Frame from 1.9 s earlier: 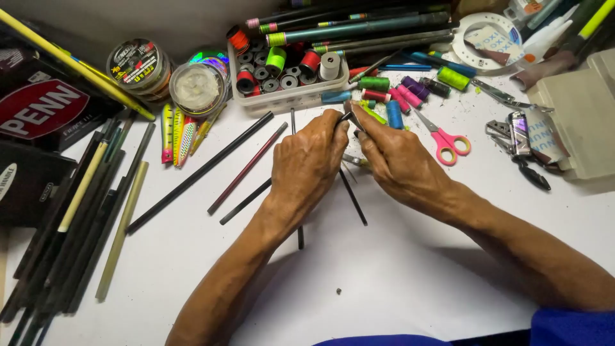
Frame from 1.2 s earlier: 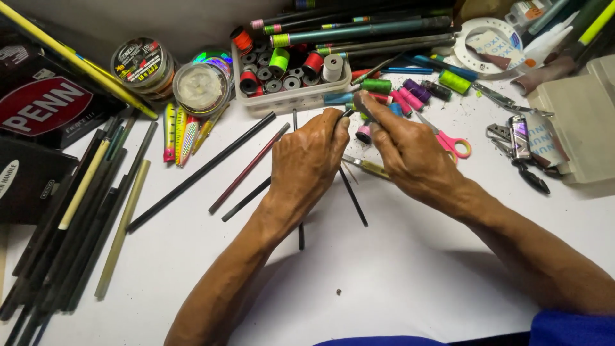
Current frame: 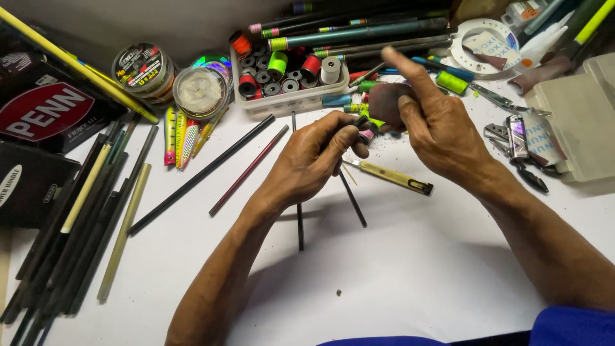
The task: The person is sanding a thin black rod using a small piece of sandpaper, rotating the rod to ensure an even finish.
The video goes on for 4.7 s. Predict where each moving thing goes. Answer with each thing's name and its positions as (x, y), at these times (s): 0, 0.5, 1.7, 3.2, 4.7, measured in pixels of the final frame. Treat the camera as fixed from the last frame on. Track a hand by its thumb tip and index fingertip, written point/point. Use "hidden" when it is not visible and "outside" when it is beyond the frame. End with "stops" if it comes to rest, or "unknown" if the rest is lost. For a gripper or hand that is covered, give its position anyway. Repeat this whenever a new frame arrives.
small brown sandpaper piece: (387, 104) (368, 110) (442, 58) (380, 102) (511, 29)
short thin black rod: (306, 169) hidden (271, 157) stops
long thicker black rod: (202, 175) (202, 175) (202, 175) (308, 161) (421, 82)
left hand: (355, 129)/(367, 133) (355, 128)/(375, 142) (288, 151)/(283, 138) (308, 154)/(311, 166) (310, 160)/(310, 143)
right hand: (408, 99)/(385, 49) (364, 124)/(360, 125) (460, 34)/(447, 63) (380, 102)/(368, 100) (539, 15)/(516, 29)

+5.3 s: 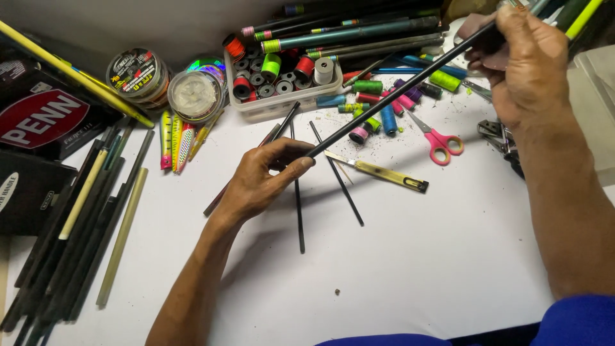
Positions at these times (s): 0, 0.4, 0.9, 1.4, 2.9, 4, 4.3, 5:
small brown sandpaper piece: (480, 40) (429, 78) (368, 126) (393, 98) (387, 88) (361, 96) stops
long thicker black rod: (406, 89) (350, 148) (331, 206) (323, 204) (307, 198) (264, 171) stops
left hand: (310, 163)/(315, 153) (331, 177)/(337, 170) (348, 162)/(357, 158) (338, 159)/(357, 161) (337, 151)/(354, 139) (348, 124)/(342, 121) (344, 121)/(337, 121) (343, 124)/(337, 124)
right hand: (498, 3)/(483, 28) (420, 58)/(428, 75) (366, 99)/(365, 123) (398, 91)/(390, 74) (384, 98)/(377, 71) (375, 125)/(357, 100) (373, 125)/(355, 98) (370, 116)/(349, 90)

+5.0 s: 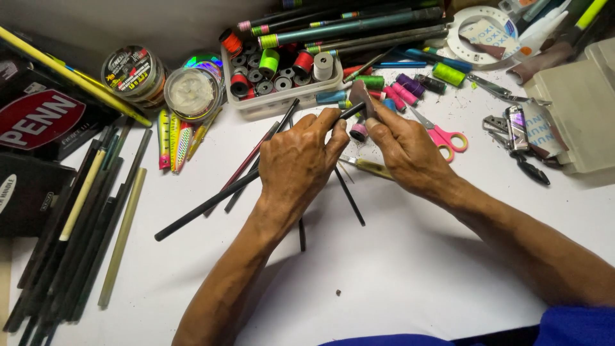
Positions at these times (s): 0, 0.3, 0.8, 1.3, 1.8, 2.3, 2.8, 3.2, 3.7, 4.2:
left hand: (343, 123)/(336, 121) (342, 122)/(333, 122) (345, 121)/(337, 123) (347, 126)/(338, 129) (344, 126)/(335, 128) (346, 128)/(335, 129) (331, 118)/(327, 120) (349, 125)/(340, 129) (343, 126)/(336, 129) (341, 123)/(332, 124)
right hand: (370, 114)/(348, 86) (371, 125)/(353, 95) (373, 119)/(354, 87) (374, 119)/(354, 90) (368, 116)/(347, 84) (378, 115)/(358, 83) (383, 111)/(360, 89) (373, 118)/(353, 90) (371, 122)/(352, 93) (369, 123)/(351, 93)

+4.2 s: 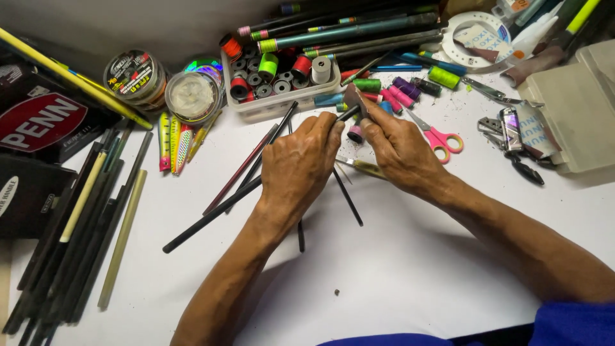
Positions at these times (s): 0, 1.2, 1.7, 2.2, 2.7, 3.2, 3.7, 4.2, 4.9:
small brown sandpaper piece: (355, 100) (354, 98) (355, 99) (370, 86) (355, 101) (353, 103) (366, 93) (352, 104) (352, 103)
right hand: (367, 126)/(350, 97) (368, 116)/(346, 94) (369, 124)/(347, 99) (386, 107)/(361, 80) (369, 124)/(350, 94) (370, 127)/(349, 94) (383, 119)/(362, 86) (367, 128)/(347, 98) (369, 131)/(350, 100)

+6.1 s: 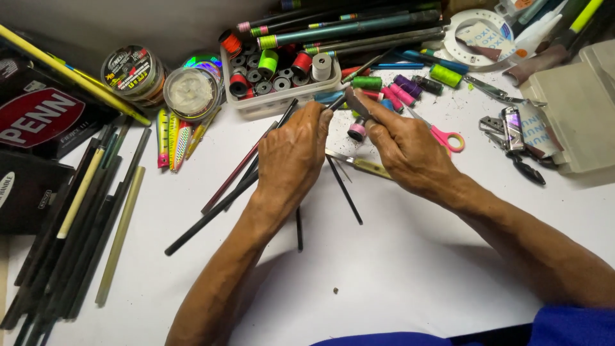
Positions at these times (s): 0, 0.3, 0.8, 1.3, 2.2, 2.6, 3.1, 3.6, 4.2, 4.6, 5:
small brown sandpaper piece: (357, 104) (355, 98) (351, 101) (353, 97) (349, 102) (361, 97) (346, 101) (364, 92) (348, 108) stops
long thicker black rod: (257, 175) (265, 174) (260, 178) (266, 179) (262, 179) (258, 180) (262, 183) (254, 180) (249, 185) (252, 186) (257, 189)
left hand: (335, 115)/(327, 119) (345, 117)/(338, 121) (346, 124)/(339, 125) (349, 123)/(340, 126) (343, 121)/(335, 120) (334, 115)/(327, 123) (346, 123)/(337, 128) (333, 114)/(325, 119) (341, 126)/(332, 122) (341, 124)/(330, 123) (344, 127)/(336, 132)
right hand: (374, 125)/(354, 91) (371, 125)/(350, 92) (370, 123)/(348, 93) (370, 123)/(348, 91) (365, 129)/(345, 98) (380, 123)/(360, 92) (365, 128)/(344, 97) (382, 114)/(358, 81) (363, 134)/(342, 103) stops

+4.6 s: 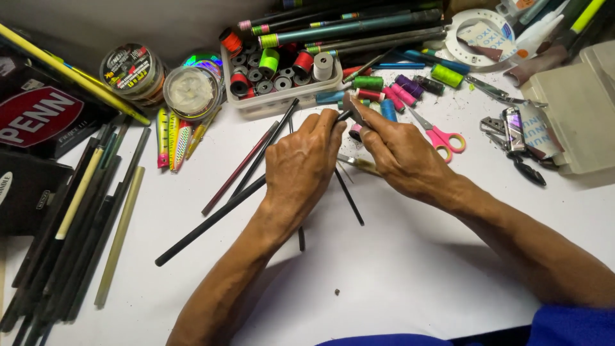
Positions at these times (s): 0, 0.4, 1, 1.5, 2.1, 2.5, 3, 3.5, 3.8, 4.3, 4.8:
small brown sandpaper piece: (351, 108) (349, 108) (363, 97) (348, 105) (352, 110) (345, 109) (367, 93) (412, 58) (438, 83) (448, 107) (442, 120)
long thicker black rod: (254, 187) (259, 190) (259, 181) (261, 187) (251, 183) (258, 189) (257, 186) (245, 189) (239, 197) (237, 196) (265, 198)
left hand: (344, 125)/(333, 124) (347, 128)/(339, 134) (340, 121)/(331, 124) (344, 124)/(337, 131) (332, 118)/(323, 118) (342, 125)/(334, 129) (332, 116)/(327, 122) (311, 108)/(315, 93) (308, 116)/(315, 104) (307, 132)/(314, 112) (324, 130)/(335, 133)
right hand: (368, 133)/(344, 103) (368, 134)/(344, 101) (382, 124)/(360, 88) (367, 134)/(345, 102) (373, 133)/(347, 103) (365, 132)/(339, 103) (386, 118)/(363, 84) (428, 73)/(412, 61) (445, 82)/(441, 63) (459, 102)/(460, 93) (433, 120)/(437, 117)

